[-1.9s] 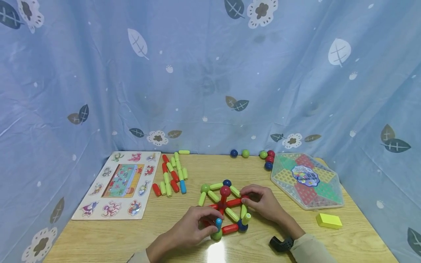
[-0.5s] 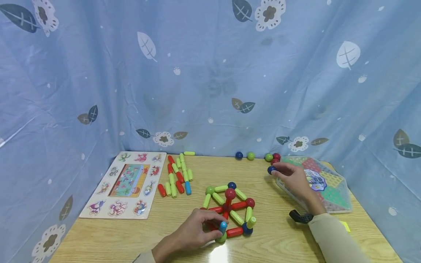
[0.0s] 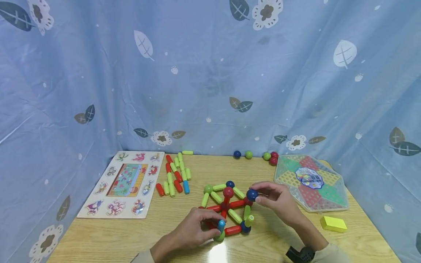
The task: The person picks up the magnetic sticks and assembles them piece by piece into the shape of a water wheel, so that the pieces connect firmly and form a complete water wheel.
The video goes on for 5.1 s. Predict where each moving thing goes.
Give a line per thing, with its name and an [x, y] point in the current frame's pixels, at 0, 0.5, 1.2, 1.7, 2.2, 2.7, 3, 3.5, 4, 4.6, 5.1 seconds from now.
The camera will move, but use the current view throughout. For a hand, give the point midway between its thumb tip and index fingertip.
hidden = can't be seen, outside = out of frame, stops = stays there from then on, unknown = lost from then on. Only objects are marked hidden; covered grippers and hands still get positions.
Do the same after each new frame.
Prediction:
dark blue magnetic ball: [252, 195] [226, 217] [222, 221] stops
red magnetic stick: [160, 189] [160, 189] [160, 189] [160, 189] [160, 189] [160, 189] [159, 187] [158, 184] [196, 194] [221, 203] [224, 206]
left hand: [225, 231] [225, 230] [224, 233] [224, 233] [212, 219] [161, 183] [160, 187] [160, 190] [197, 191] [222, 200] [225, 204]
right hand: [256, 195] [230, 217] [249, 201] [245, 199] [244, 198] [244, 198] [244, 198] [244, 199] [240, 191] [226, 197] [226, 198]

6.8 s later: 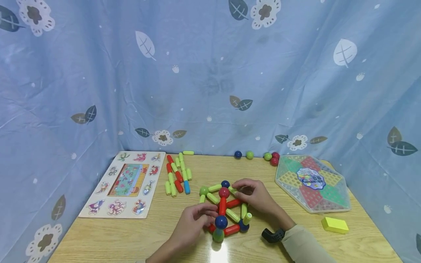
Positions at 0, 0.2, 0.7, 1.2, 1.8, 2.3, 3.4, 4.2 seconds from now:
magnetic stick and ball wheel assembly: [223, 209] [223, 209] [223, 205] [223, 203] [222, 204] [226, 204] [229, 196] [232, 197]
dark blue magnetic ball: [221, 222] [221, 222] [209, 209] [205, 203] [204, 204] [204, 199] [210, 180] [210, 180]
red magnetic stick: [222, 207] [222, 207] [218, 198] [214, 194] [214, 195] [217, 193] [223, 181] [223, 181]
red magnetic ball: [274, 161] [274, 161] [274, 161] [274, 161] [273, 162] [261, 177] [225, 204] [224, 201]
left hand: [217, 214] [222, 228] [214, 222] [211, 214] [210, 219] [210, 213] [212, 195] [213, 192]
right hand: [235, 192] [235, 193] [261, 186] [282, 164] [274, 160] [264, 176] [227, 202] [257, 191]

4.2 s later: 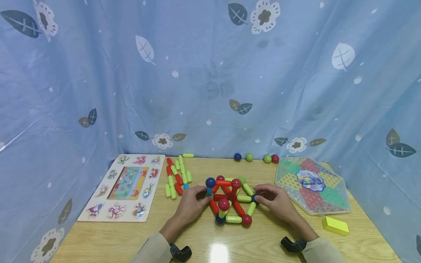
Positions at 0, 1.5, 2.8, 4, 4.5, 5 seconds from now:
dark blue magnetic ball: [210, 183] [210, 183] [210, 183] [210, 183] [210, 177] [214, 172]
red magnetic ball: [224, 205] [224, 205] [224, 205] [224, 205] [213, 201] [207, 194]
lime green magnetic stick: [168, 191] [169, 191] [208, 190] [216, 193] [212, 188] [211, 182]
left hand: [213, 195] [167, 189] [206, 188] [215, 206] [214, 214] [211, 205]
right hand: [257, 194] [256, 197] [256, 197] [256, 197] [254, 205] [253, 195]

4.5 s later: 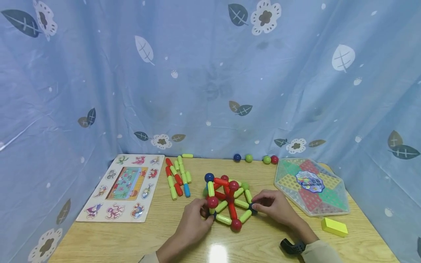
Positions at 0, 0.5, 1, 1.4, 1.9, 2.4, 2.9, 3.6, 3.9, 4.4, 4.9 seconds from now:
dark blue magnetic ball: [209, 178] [213, 173] [224, 171] [228, 171] stops
red magnetic stick: [222, 182] [223, 181] [228, 181] [232, 182] stops
red magnetic ball: [212, 202] [207, 195] [205, 184] [209, 183] stops
lime green magnetic stick: [211, 189] [210, 183] [215, 177] [219, 177] stops
lime green magnetic stick: [174, 194] [174, 194] [174, 194] [174, 194] [174, 194] [174, 194] [171, 190] [180, 190] [202, 194] [220, 191] [222, 190]
left hand: [214, 215] [211, 207] [208, 197] [211, 196] [172, 192] [171, 190] [172, 192] [178, 186] [199, 191] [216, 191] [220, 190]
right hand: [254, 206] [253, 196] [252, 203] [250, 197] [250, 199] [250, 200] [250, 200] [250, 200] [248, 195] [235, 198] [231, 196]

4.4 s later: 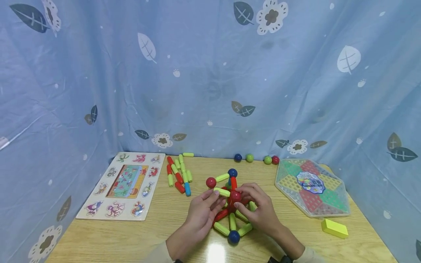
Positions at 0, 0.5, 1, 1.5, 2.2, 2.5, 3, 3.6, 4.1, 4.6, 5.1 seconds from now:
dark blue magnetic ball: [232, 173] [232, 173] [232, 173] [232, 173] [232, 173] [236, 172] [242, 177] stops
red magnetic stick: [180, 188] [180, 188] [180, 188] [180, 188] [180, 188] [180, 188] [180, 188] [180, 188] [179, 191] [193, 192] [210, 207]
left hand: [217, 191] [221, 191] [210, 181] [218, 185] [212, 193] [213, 192] [196, 186] [180, 188] [182, 191] [195, 190] [212, 205]
right hand: [236, 199] [233, 197] [230, 197] [230, 195] [252, 187] [249, 197] [252, 205] stops

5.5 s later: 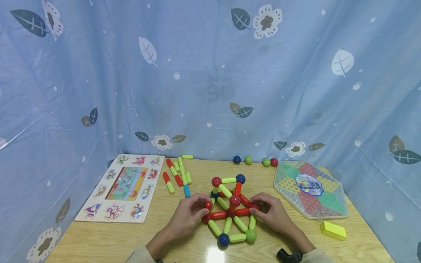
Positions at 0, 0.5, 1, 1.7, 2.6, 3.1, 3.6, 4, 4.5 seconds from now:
magnetic stick and ball wheel assembly: [231, 210] [231, 211] [231, 211] [231, 211] [231, 211] [230, 217] [230, 220] [231, 212] [235, 215]
red magnetic stick: [209, 208] [207, 210] [207, 211] [207, 212] [207, 211] [207, 211] [208, 213] [208, 213] [213, 223]
red magnetic ball: [274, 162] [274, 162] [274, 162] [274, 162] [252, 178] [214, 199] [208, 206] [208, 206] [214, 215]
left hand: [211, 208] [209, 210] [210, 214] [210, 214] [210, 213] [211, 213] [212, 214] [212, 215] [215, 224]
right hand: [250, 208] [261, 197] [283, 164] [276, 161] [256, 178] [215, 201] [208, 209] [249, 191] [254, 202]

